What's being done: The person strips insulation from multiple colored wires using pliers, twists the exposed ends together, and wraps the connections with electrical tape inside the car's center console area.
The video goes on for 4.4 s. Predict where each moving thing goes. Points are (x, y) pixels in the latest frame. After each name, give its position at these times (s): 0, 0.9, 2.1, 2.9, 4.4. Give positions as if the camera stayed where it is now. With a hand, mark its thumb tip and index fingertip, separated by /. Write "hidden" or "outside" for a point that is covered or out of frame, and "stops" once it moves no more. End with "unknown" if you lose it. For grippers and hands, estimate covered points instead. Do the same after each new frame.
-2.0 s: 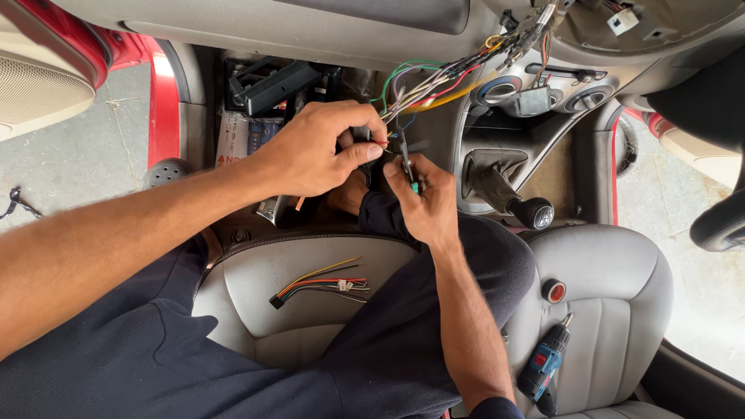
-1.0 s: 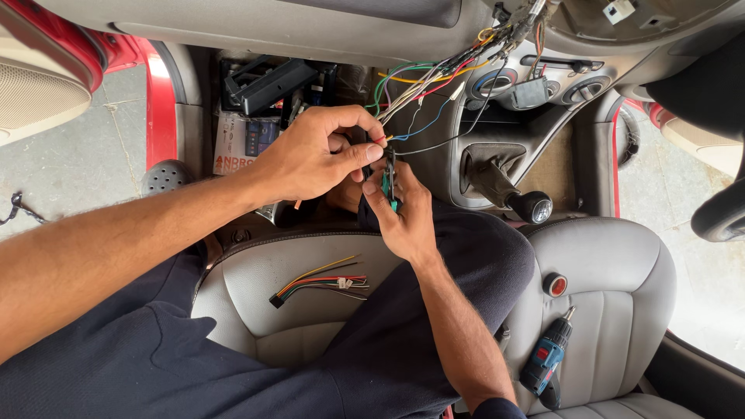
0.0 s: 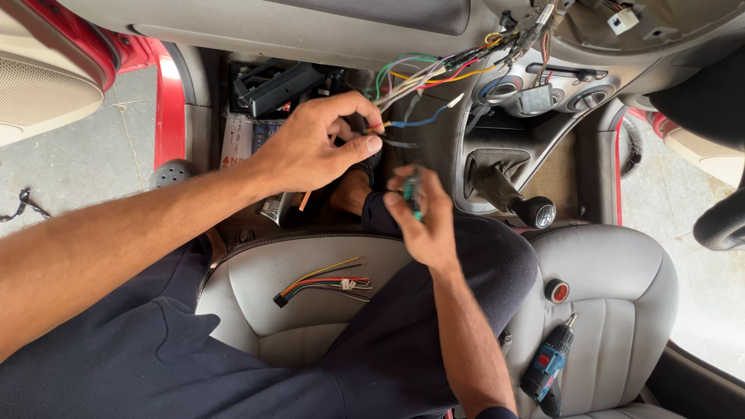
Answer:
green-handled wire stripper pliers: (412, 196) (487, 140) (518, 187) (675, 177) (513, 173)
car's taped wiring loom with colored wires: (436, 74) (447, 74) (505, 69) (548, 75) (517, 48)
left hand: (378, 146)/(378, 132) (377, 143)/(374, 133) (440, 109)/(473, 90) (530, 140)/(580, 105) (509, 139)/(523, 135)
right hand: (390, 197)/(399, 178) (475, 142)/(476, 109) (508, 208)/(497, 166) (612, 227)/(630, 150) (483, 170)/(521, 131)

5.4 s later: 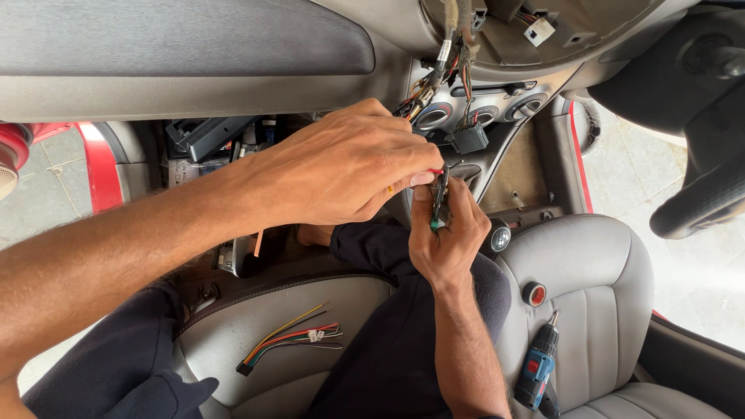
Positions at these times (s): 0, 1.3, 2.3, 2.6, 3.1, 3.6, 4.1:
green-handled wire stripper pliers: (440, 198) (441, 202) (436, 202) (439, 201) (501, 192) (439, 209) (423, 210)
left hand: (423, 181)/(424, 180) (426, 185)/(430, 180) (429, 215)/(397, 180) (419, 193)/(392, 182) (435, 187)/(392, 166) (389, 179)/(435, 150) (385, 185)/(438, 148)
right hand: (420, 183)/(429, 183) (420, 185)/(436, 166) (421, 209)/(422, 194) (425, 206)/(427, 193) (468, 198)/(489, 163) (410, 199)/(441, 168) (399, 198)/(426, 168)

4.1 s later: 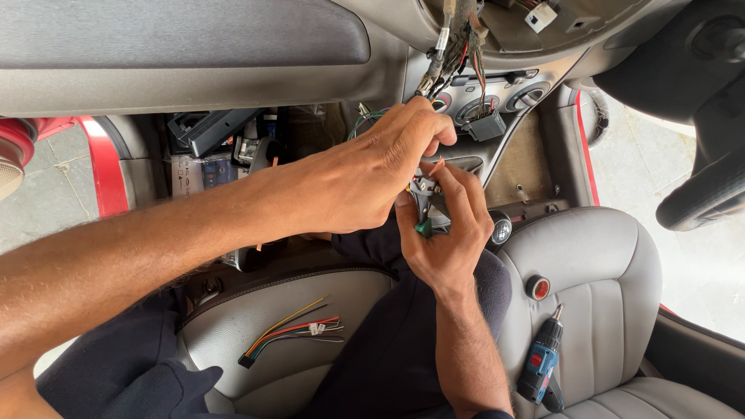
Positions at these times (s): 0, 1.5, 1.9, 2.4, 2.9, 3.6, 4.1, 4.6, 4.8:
green-handled wire stripper pliers: (425, 205) (459, 186) (452, 183) (450, 184) (445, 192) (499, 186) (509, 209) (515, 214) (507, 214)
left hand: (387, 179)/(441, 142) (428, 138)/(434, 117) (437, 159)/(442, 142) (432, 177)/(433, 142) (442, 191)/(422, 147) (441, 186)/(423, 142) (428, 178)/(433, 164) (429, 181)/(433, 165) (425, 184)/(437, 159)
right hand: (401, 192)/(428, 163) (428, 185)/(459, 149) (421, 181)/(449, 145) (428, 173)/(443, 160) (423, 187)/(426, 188) (476, 185)/(487, 151) (454, 190)/(493, 183) (455, 191)/(495, 184) (450, 182)/(487, 184)

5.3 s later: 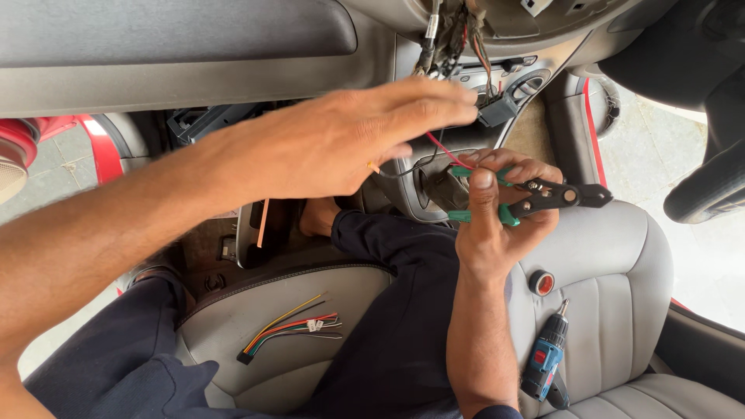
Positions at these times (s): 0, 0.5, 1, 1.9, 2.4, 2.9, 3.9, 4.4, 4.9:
green-handled wire stripper pliers: (526, 197) (514, 193) (504, 183) (365, 324) (320, 283) (291, 348) (291, 361) stops
short multicolored wire harness with black plug: (287, 326) (287, 326) (287, 326) (287, 326) (287, 326) (287, 326) (273, 304) (259, 301) (247, 290)
car's taped wiring loom with colored wires: (433, 72) (424, 89) (410, 91) (432, 96) (390, 109) (386, 101) stops
left hand: (397, 155)/(470, 112) (416, 118)/(435, 75) (378, 128)/(390, 94) (392, 158)/(393, 141) (313, 199)/(301, 180) (243, 279)/(234, 256) (280, 267)/(279, 247) (276, 261)/(288, 258) (272, 270)/(278, 267)
right hand: (477, 169)/(507, 177) (463, 176)/(491, 182) (453, 167)/(487, 160) (367, 354)/(351, 298) (317, 319)/(321, 276) (307, 359)/(292, 316) (307, 273)/(311, 266) (321, 244)/(318, 223) (315, 247)/(316, 240)

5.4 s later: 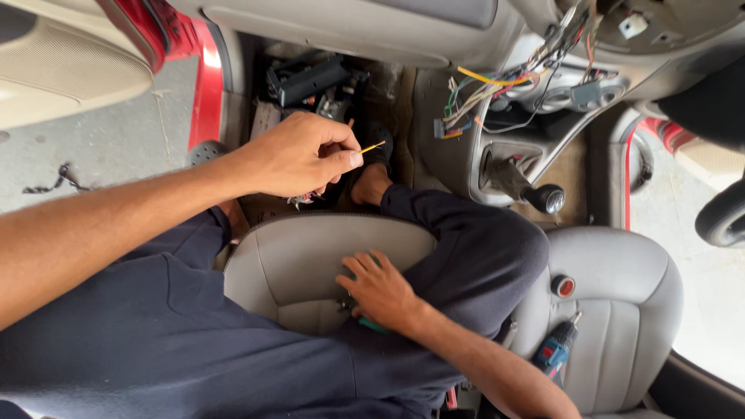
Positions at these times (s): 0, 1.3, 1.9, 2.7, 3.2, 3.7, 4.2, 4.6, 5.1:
green-handled wire stripper pliers: (359, 312) (451, 131) (423, 135) (384, 181) (403, 174) (432, 165) (399, 172) (412, 163) (402, 162)
short multicolored wire harness with black plug: (320, 180) (324, 174) (346, 173) (342, 179) (331, 169) (337, 205) (350, 181) (353, 188) (362, 185)
left hand: (356, 156)/(355, 163) (345, 95)/(349, 114) (370, 122)/(370, 125) (372, 94)/(372, 110) (359, 70)/(351, 76) (359, 181)/(359, 176) (375, 125)/(386, 116) (383, 138)/(389, 136) (381, 149)/(389, 139)
right hand: (352, 312)/(342, 276) (457, 188)/(441, 182) (405, 176)/(406, 109) (345, 207)/(358, 185) (358, 206)/(373, 184) (388, 199)/(400, 169) (366, 194)/(386, 146) (375, 173)/(408, 130) (371, 174)/(400, 139)

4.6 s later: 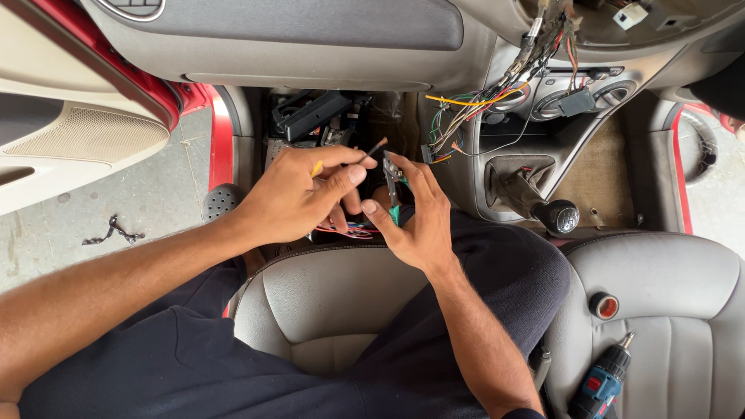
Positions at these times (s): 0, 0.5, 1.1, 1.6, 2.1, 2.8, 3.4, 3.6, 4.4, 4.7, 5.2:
green-handled wire stripper pliers: (393, 192) (384, 192) (384, 192) (383, 193) (385, 200) (382, 208) (378, 199) (376, 202) (396, 208) (420, 190) (384, 196)
short multicolored wire harness with black plug: (340, 223) (348, 218) (348, 222) (342, 220) (319, 240) (328, 204) (330, 209) (330, 211) (337, 219) (328, 221) (337, 225)
left hand: (359, 172)/(370, 165) (359, 183)/(371, 169) (358, 183)/(370, 170) (361, 180)/(369, 168) (375, 183)/(337, 188) (343, 151)/(306, 144) (347, 160)/(310, 152) (349, 163)/(312, 155) (363, 204)/(355, 194) (353, 173)/(355, 164) (363, 174)/(366, 172)
right hand: (364, 204)/(391, 155) (360, 204)/(385, 165) (363, 199)/(384, 172) (362, 198)/(384, 171) (365, 215)/(362, 193) (359, 222)/(366, 198) (359, 209)/(368, 186) (357, 210)/(361, 194) (369, 196)/(386, 191) (382, 190)/(409, 160) (356, 207)/(380, 176)

